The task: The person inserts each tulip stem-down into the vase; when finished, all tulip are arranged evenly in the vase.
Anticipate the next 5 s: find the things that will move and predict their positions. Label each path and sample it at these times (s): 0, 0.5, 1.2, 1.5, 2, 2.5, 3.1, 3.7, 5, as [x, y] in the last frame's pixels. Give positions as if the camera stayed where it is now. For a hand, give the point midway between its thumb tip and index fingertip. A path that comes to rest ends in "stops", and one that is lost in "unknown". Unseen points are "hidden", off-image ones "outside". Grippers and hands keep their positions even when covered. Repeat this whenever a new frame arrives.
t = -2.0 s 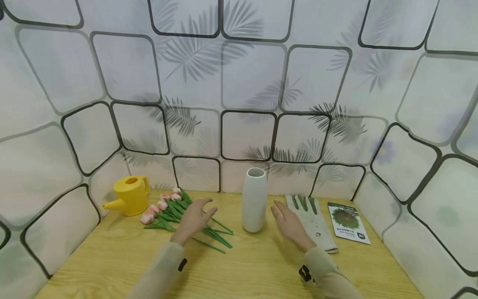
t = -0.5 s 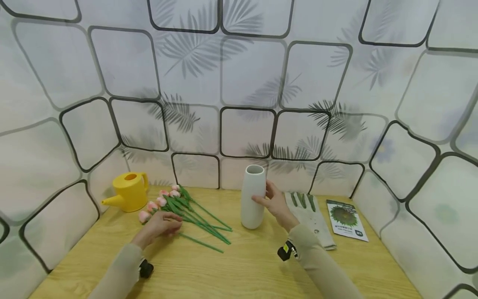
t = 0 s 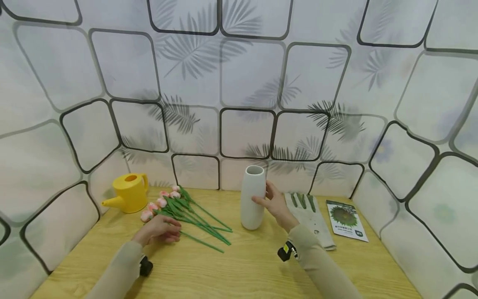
pink tulip with green stem: [181, 233] [180, 226] [176, 204] [178, 199] [185, 192] [191, 182] [197, 167] [196, 155] [193, 140]
left hand: [181, 227] [182, 223] [178, 202] [180, 198] [184, 189] [191, 178] [199, 165] [201, 156] [199, 137]

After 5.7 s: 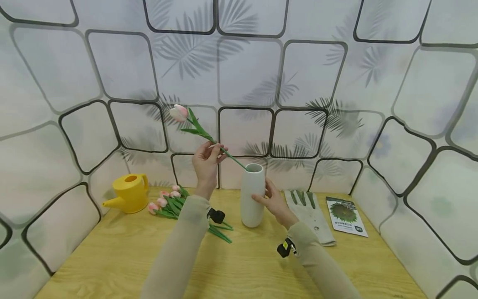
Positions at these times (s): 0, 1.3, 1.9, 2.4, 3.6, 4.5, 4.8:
pink tulip with green stem: [215, 143] [251, 150] [260, 153] [265, 156] [261, 159] stops
left hand: [220, 142] [252, 156] [259, 162] [259, 164] [245, 161] [209, 183] [199, 193]

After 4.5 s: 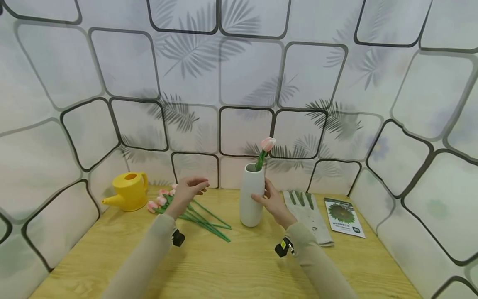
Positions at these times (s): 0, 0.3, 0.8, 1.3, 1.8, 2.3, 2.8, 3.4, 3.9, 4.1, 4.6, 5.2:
pale pink tulip with green stem: [188, 218] [188, 218] [188, 218] [188, 218] [189, 217] [186, 221] [184, 209] [185, 198] [189, 193] [187, 190] [188, 180] [193, 161]
left hand: [209, 182] [199, 192] [189, 202] [187, 212] [189, 214] [188, 216] [184, 206] [183, 193] [185, 186] [184, 183] [187, 173] [195, 158]

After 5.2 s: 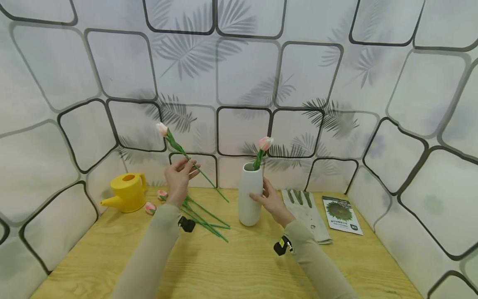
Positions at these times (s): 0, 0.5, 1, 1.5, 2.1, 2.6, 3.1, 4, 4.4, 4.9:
pale pink tulip with green stem: [190, 161] [189, 154] [190, 144] [205, 137] [234, 144] [246, 150] [252, 152] [251, 156] stops
left hand: [193, 158] [189, 150] [190, 141] [207, 134] [237, 144] [247, 154] [251, 160] [247, 160] [241, 159] [225, 171]

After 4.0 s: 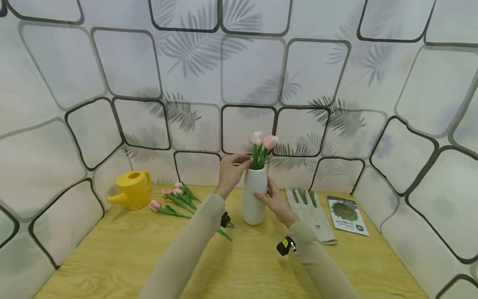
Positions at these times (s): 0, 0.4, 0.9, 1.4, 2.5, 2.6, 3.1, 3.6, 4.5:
pink tulip with green stem: [190, 210] [190, 210] [190, 210] [190, 210] [190, 210] [190, 210] [190, 212] [191, 211] [191, 200]
left hand: [251, 158] [245, 158] [230, 170] [211, 188] [188, 205] [188, 205] [191, 207] [192, 208] [186, 193]

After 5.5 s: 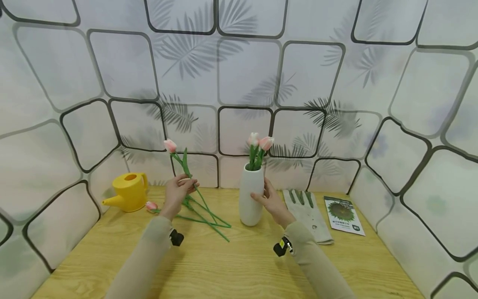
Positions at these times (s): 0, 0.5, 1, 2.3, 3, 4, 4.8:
pink tulip with green stem: [192, 180] [200, 170] [202, 164] [195, 141] [218, 140] [246, 152] [263, 155]
left hand: [193, 177] [203, 170] [204, 161] [196, 138] [222, 139] [249, 157] [262, 163]

